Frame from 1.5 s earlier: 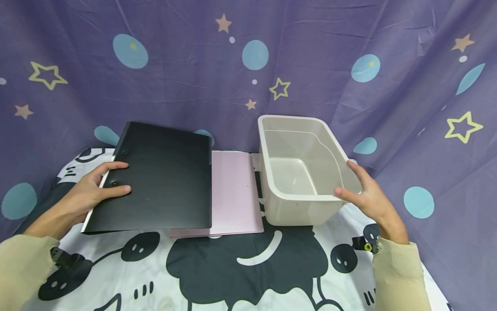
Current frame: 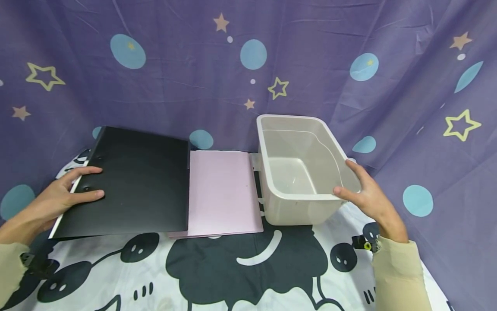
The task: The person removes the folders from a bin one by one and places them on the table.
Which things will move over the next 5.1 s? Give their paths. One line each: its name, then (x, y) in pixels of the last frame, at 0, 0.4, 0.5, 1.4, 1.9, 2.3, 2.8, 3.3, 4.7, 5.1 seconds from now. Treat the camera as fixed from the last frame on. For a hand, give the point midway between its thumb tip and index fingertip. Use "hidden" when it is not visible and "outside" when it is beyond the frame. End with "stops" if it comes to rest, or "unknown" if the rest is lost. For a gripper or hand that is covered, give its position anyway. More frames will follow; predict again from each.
black folder: (130, 184) (124, 185) (123, 185) (114, 188) (115, 188) (115, 190) (117, 193) stops
left hand: (99, 179) (93, 180) (91, 181) (85, 181) (87, 180) (87, 182) (88, 187) (86, 189) (84, 196) (83, 196)

